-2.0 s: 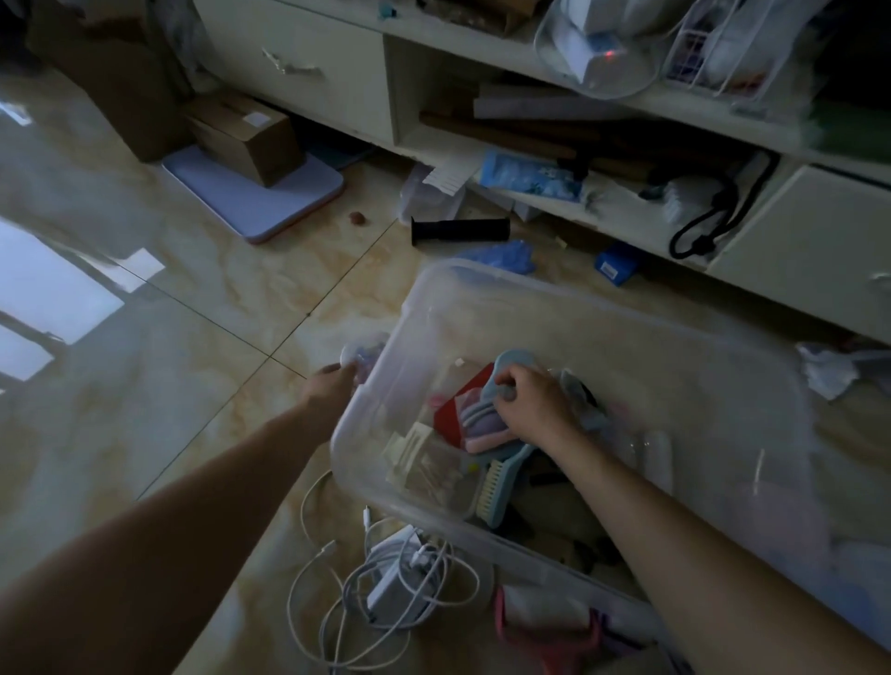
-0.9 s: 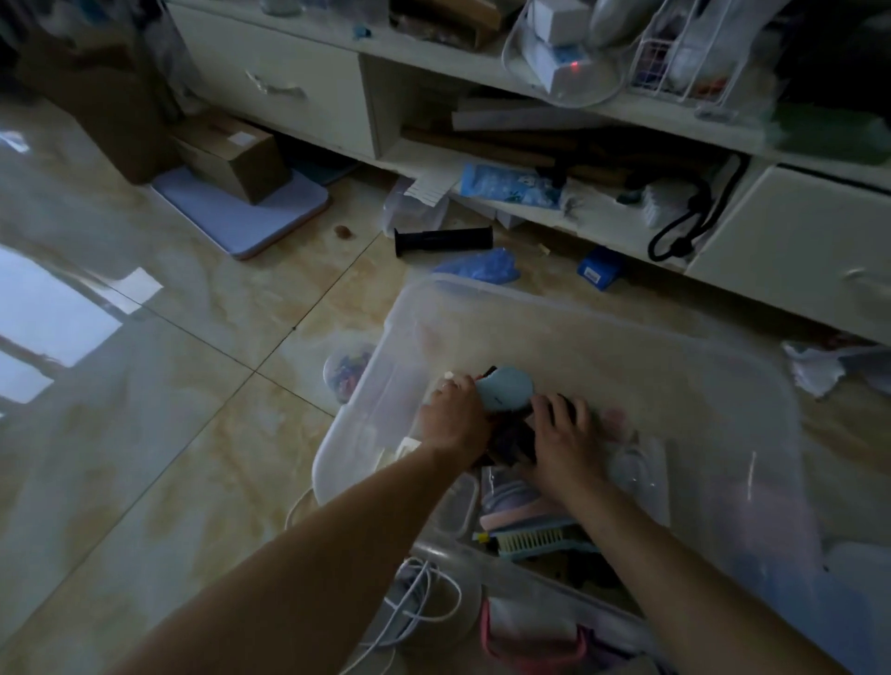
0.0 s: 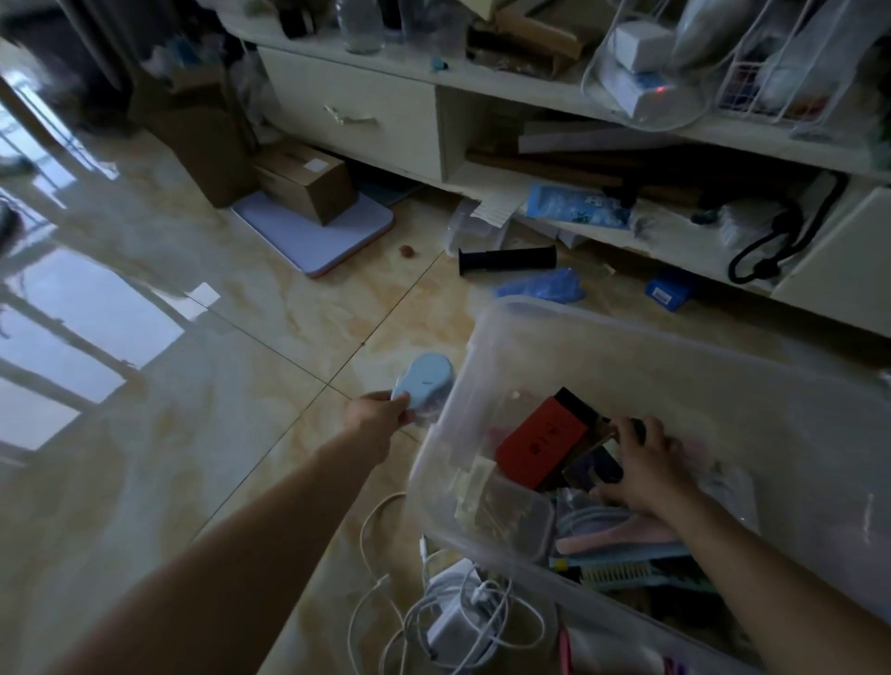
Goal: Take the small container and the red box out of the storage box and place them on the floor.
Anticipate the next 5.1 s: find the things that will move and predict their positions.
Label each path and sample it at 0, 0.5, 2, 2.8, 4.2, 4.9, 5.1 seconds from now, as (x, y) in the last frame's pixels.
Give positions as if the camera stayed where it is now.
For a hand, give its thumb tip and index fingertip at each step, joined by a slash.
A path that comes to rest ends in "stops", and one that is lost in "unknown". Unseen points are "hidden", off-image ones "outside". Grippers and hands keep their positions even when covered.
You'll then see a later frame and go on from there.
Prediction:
red box with black end: (546, 438) (539, 447) outside outside stops
clear jar with blue label: (604, 459) (642, 457) (642, 457) (642, 457) (615, 438) outside outside
left hand: (406, 399)/(401, 402) (395, 371)/(393, 390) (633, 499)/(620, 485) (590, 495)/(574, 470) (606, 430)/(572, 406) (716, 475)/(709, 496) (675, 516)/(679, 529)
right hand: (589, 487)/(618, 424) (567, 444)/(531, 390) outside (714, 429)/(706, 435) (612, 472)/(637, 425) outside outside

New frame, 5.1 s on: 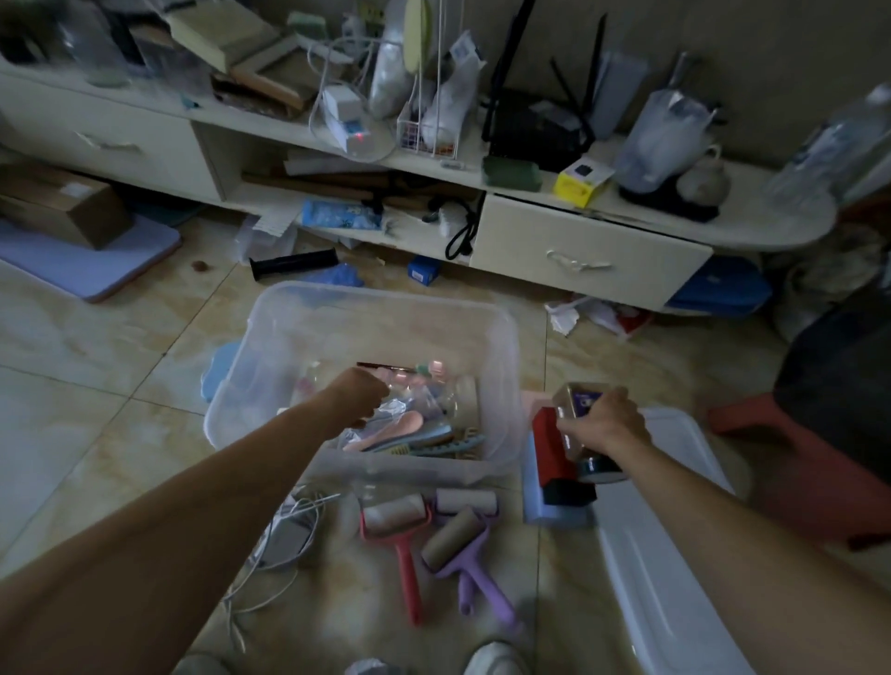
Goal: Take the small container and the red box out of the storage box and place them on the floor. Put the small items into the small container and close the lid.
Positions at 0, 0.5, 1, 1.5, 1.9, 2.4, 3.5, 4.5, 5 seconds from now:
clear jar with blue label: (589, 429) (574, 447) (573, 430) stops
bundle of packaged pink and blue combs: (390, 429) (390, 429) (375, 427) (391, 420) (395, 417) (580, 316) hidden hidden hidden
small round clear container: hidden hidden hidden hidden hidden (430, 395) (430, 395) (342, 382) (350, 394)
left hand: (385, 395)/(386, 400) (353, 401)/(355, 402) (359, 449)/(353, 409) (369, 427)/(362, 403) (373, 389)/(367, 388) (344, 388)/(357, 392) (331, 426)/(334, 408) (335, 373)/(328, 374) (339, 376)/(337, 389)
right hand: (552, 425)/(611, 402) (531, 416)/(592, 405) (391, 443)/(385, 414) (372, 418)/(395, 404) (370, 411)/(384, 426) (568, 320)/(563, 328) (456, 324)/(457, 326) (413, 385)/(415, 361) (416, 398)/(419, 385)

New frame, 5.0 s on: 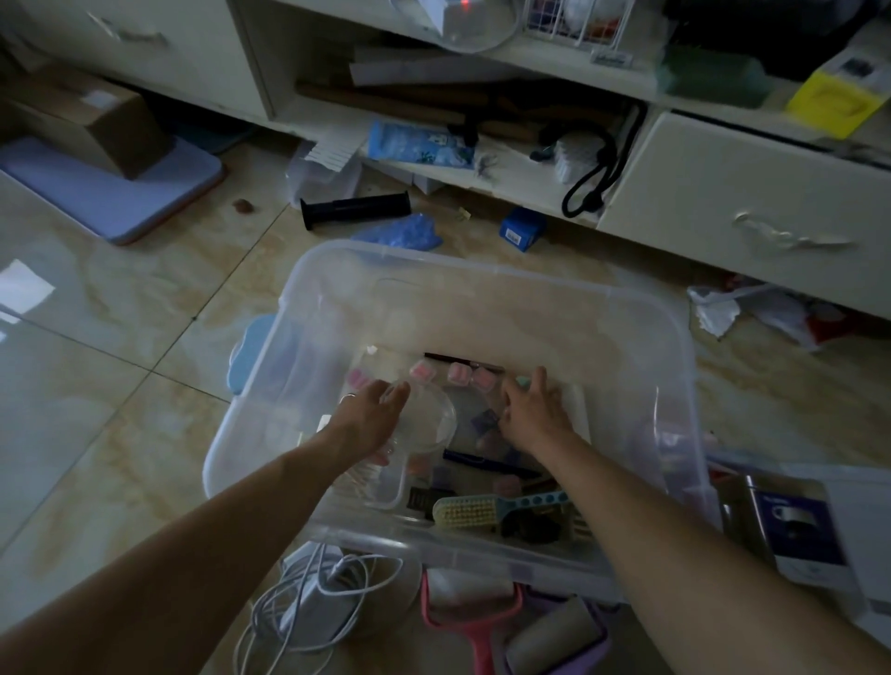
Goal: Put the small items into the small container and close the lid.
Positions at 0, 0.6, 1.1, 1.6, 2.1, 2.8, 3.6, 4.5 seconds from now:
small round clear container: (422, 416) (418, 419) (412, 415) (415, 410) (422, 402) (416, 399) (412, 399) (365, 432)
left hand: (407, 382)/(402, 395) (405, 378)/(401, 381) (411, 390)/(418, 380) (405, 374)/(422, 382) (393, 369)/(411, 376) (398, 385)/(390, 391) (381, 378)/(385, 377) (354, 437)/(357, 436)
right hand: (504, 412)/(509, 392) (439, 393)/(446, 381) (413, 415)/(402, 399) (413, 404)/(404, 379) (502, 359)/(491, 368) (484, 410)/(490, 398) (465, 366)/(460, 370) (346, 408)/(342, 380)

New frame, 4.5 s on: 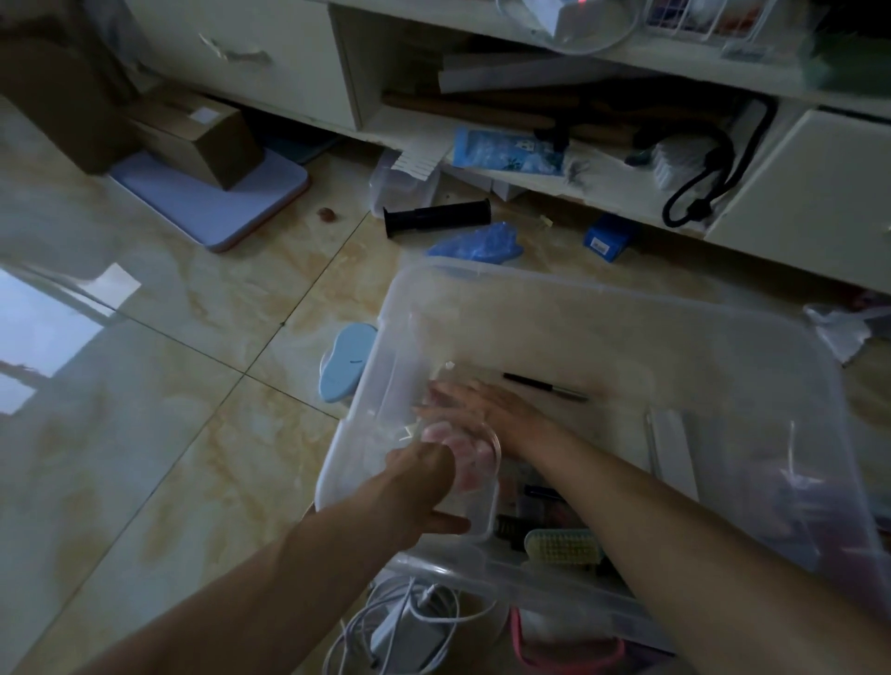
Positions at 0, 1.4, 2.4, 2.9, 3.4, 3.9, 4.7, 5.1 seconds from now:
small round clear container: (462, 452) (518, 392) (495, 393) (503, 400) (508, 409) (516, 418) (518, 418) (523, 422)
left hand: (448, 456)/(447, 453) (496, 404)/(483, 378) (471, 397)/(466, 374) (478, 401)/(475, 382) (484, 408)/(473, 383) (489, 414)/(483, 392) (491, 414)/(486, 394) (495, 421)/(490, 397)
right hand: (435, 424)/(427, 392) (541, 477)/(561, 435) (511, 491)/(494, 477) (529, 481)/(510, 462) (569, 400)/(575, 406) (574, 523)/(546, 513) (618, 526)/(600, 511) (579, 442)/(584, 452)

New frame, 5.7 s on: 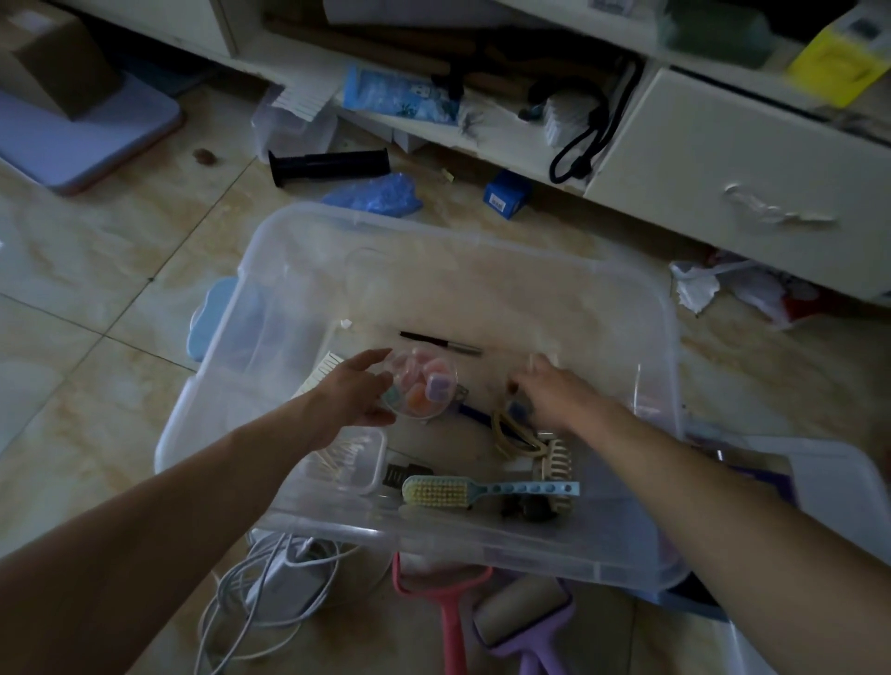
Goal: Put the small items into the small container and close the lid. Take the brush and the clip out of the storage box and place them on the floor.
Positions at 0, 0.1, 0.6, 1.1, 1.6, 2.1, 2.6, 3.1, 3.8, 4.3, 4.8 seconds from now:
small round clear container: (420, 383) (422, 383) (422, 385) (408, 386) (429, 383) (417, 386) (412, 341) (94, 283) (174, 398) (162, 400) (162, 400)
clear box of cotton swabs: (349, 458) (349, 458) (349, 458) (349, 458) (349, 458) (349, 458) (349, 458) (349, 458) (349, 458) (331, 453) (361, 446)
left hand: (390, 378)/(392, 356) (391, 378)/(395, 357) (396, 382)/(396, 360) (403, 372)/(411, 359) (432, 372)/(426, 376) (423, 432)/(400, 344) (435, 390)/(404, 268) (186, 361)/(119, 209) (217, 410)/(155, 367) (129, 355)/(46, 272) (340, 391)/(336, 358)
right hand: (522, 411)/(517, 392) (523, 420)/(498, 391) (436, 349)/(448, 332) (398, 401)/(403, 368) (449, 331)/(448, 359) (441, 344)/(425, 367) (444, 291)/(438, 318) (395, 196)/(386, 265) (481, 361)/(481, 383) (344, 440)/(356, 428) (382, 447)/(391, 418)

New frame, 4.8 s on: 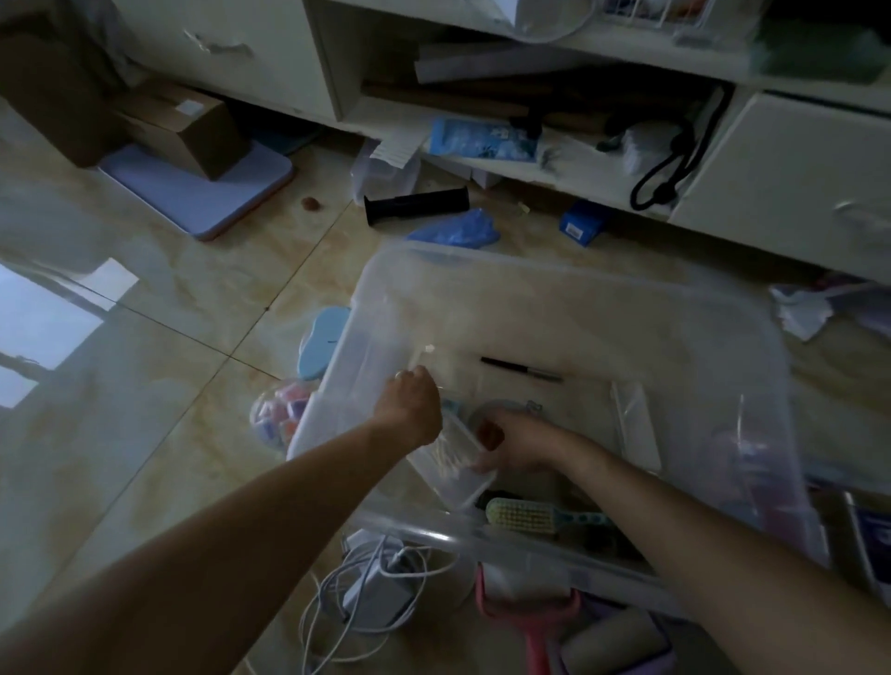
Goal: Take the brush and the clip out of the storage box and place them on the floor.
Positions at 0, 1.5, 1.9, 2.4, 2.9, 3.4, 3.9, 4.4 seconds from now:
cream slotted hair clip: hidden hidden (488, 390) (468, 386) (467, 380) (469, 376) (520, 411) (544, 489)
blue long-handled scrub brush: (557, 518) (557, 518) (557, 518) (557, 518) (548, 489) (522, 464) (526, 469) (534, 469)
beige claw hair clip: (652, 502) (652, 502) (652, 502) (655, 507) (609, 443) (521, 377) (570, 431) (576, 523)
tan loop hair clip: (588, 483) (588, 483) (585, 483) (572, 456) (557, 427) (541, 397) (537, 429) hidden
clear box of cotton swabs: (452, 463) (487, 473) stops
left hand: (427, 411)/(422, 380) (462, 369)/(458, 368) (509, 412)/(485, 398) (499, 386)/(476, 400) (491, 385)/(488, 381) (515, 400)/(515, 390) (534, 461)/(541, 447) (540, 543)/(530, 508)
right hand: (466, 468)/(473, 439) (597, 439)/(596, 430) (575, 485)/(586, 456) (613, 471)/(631, 466) (563, 441)/(573, 439) (516, 358)/(507, 364) (651, 436)/(653, 439) (611, 518)/(592, 514)

